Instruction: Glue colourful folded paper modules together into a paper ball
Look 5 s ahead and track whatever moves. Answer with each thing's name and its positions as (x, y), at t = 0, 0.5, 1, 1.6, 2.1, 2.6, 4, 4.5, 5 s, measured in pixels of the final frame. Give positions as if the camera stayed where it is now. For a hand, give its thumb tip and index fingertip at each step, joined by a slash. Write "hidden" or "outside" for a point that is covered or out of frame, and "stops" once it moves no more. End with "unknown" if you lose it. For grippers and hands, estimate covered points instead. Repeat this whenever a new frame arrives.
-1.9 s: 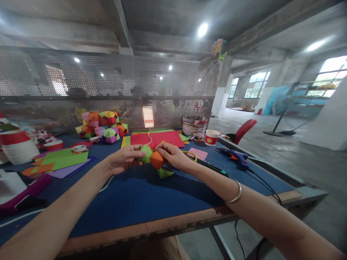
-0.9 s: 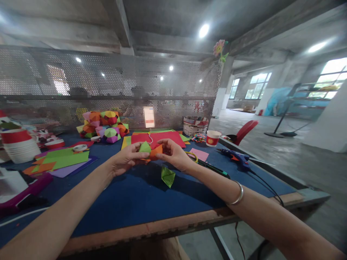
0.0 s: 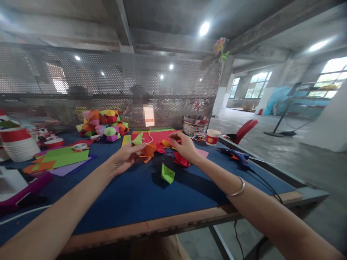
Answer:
partly assembled paper ball: (145, 147) (143, 148) (145, 149) (151, 159) (152, 156) (154, 155) (153, 153) (157, 153) (157, 153)
red folded paper module: (160, 147) (159, 146) (162, 142) (162, 151) (160, 151) hidden hidden (167, 155) (166, 155)
left hand: (149, 145)/(149, 145) (147, 144)/(144, 145) (152, 150)/(150, 147) (152, 153)/(152, 145) (156, 169)/(155, 164) (155, 162)/(152, 162) (158, 160)/(157, 141) (150, 148)/(150, 147) (150, 148)/(151, 147)
right hand: (170, 140)/(167, 139) (155, 157)/(154, 158) (164, 140)/(166, 135) (162, 141)/(162, 145) (160, 142)/(162, 147) unknown

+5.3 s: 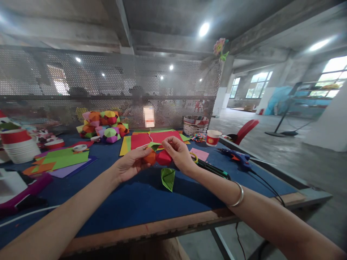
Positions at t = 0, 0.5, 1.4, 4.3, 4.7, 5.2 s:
partly assembled paper ball: (156, 155) (157, 158) (157, 158) (142, 145) stops
yellow folded paper module: hidden hidden hidden (165, 144) (159, 139) (154, 142)
left hand: (153, 150)/(153, 148) (158, 153)/(157, 151) (157, 152)/(156, 149) (144, 146)/(142, 138) (142, 149)/(141, 134) (148, 146)/(144, 140)
right hand: (160, 141)/(164, 146) (159, 144)/(165, 147) (162, 141)/(165, 146) (163, 144)/(170, 149) (161, 136)/(163, 132) (159, 141)/(155, 131)

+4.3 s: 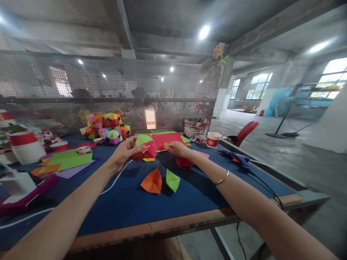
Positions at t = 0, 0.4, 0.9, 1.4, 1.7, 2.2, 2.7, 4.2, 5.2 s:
partly assembled paper ball: (145, 147) (144, 147) (143, 149) (144, 151) (144, 151) (146, 152) (145, 151) (148, 159) (147, 161)
yellow folded paper module: (166, 146) (161, 141) (157, 144) (155, 147) (155, 147) (154, 149) (153, 148) hidden hidden
left hand: (147, 148)/(144, 140) (145, 151)/(144, 137) (150, 148)/(146, 142) (151, 151)/(146, 141) (151, 152)/(146, 141) (149, 156)/(148, 145) (147, 155)/(147, 137) (154, 154)/(156, 141) (152, 147)/(148, 152)
right hand: (164, 145)/(172, 151) (163, 139)/(165, 135) (162, 143)/(157, 134) (159, 145)/(157, 138) (158, 146)/(157, 138) (157, 148)/(156, 141) (156, 148)/(156, 141) (150, 153)/(157, 158) (151, 159)/(157, 161)

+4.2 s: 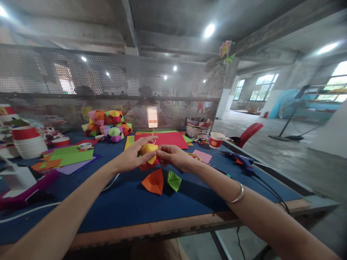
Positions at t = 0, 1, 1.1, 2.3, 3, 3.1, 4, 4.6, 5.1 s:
left hand: (156, 153)/(158, 140) (154, 145)/(150, 150) (154, 145)/(150, 150) (151, 144)/(146, 148) (155, 147)/(151, 152) (155, 146)/(150, 151) (152, 146)/(150, 151) (150, 144)/(148, 151) (148, 144)/(146, 152)
right hand: (152, 152)/(159, 157) (153, 158)/(159, 160) (153, 158)/(159, 160) (150, 158)/(159, 162) stops

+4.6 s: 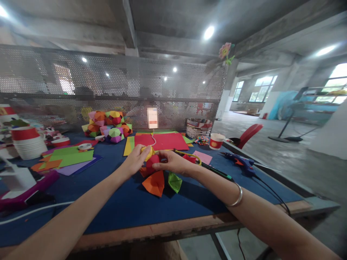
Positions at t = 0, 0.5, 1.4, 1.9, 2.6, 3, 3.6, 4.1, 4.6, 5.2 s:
partly assembled paper ball: (150, 162) (150, 162) (149, 161) (149, 161) (145, 158) (144, 153) (147, 153) (150, 151) (153, 153) (153, 152)
left hand: (150, 145)/(149, 152) (148, 145)/(147, 153) (147, 144)/(147, 153) (150, 147)/(148, 155) (144, 142)/(147, 147) (138, 140)/(147, 143) (141, 142)/(149, 145) (143, 138)/(146, 136) (147, 142)/(147, 136) (149, 143)/(153, 141)
right hand: (148, 168)/(151, 162) (149, 169)/(151, 163) (148, 169)/(152, 162) (148, 168)/(152, 162) (148, 156)/(151, 151) (146, 176)/(154, 137) (150, 164)/(154, 138) (151, 158)/(154, 137) (160, 146)/(159, 132) (155, 149)/(157, 136)

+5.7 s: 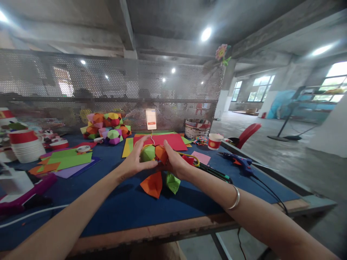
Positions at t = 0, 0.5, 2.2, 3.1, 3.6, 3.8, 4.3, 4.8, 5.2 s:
partly assembled paper ball: (153, 153) (147, 152) (137, 169) stops
yellow folded paper module: hidden (142, 160) hidden (157, 149) (150, 149) (149, 148) (143, 143) (145, 145) (141, 144)
red folded paper module: (188, 160) (188, 160) (188, 160) (188, 160) (185, 163) (181, 154) (160, 141) (164, 143) (166, 141)
left hand: (157, 161)/(153, 136) (149, 141)/(147, 148) unknown
right hand: (163, 139)/(150, 148) (165, 134)/(154, 155) unknown

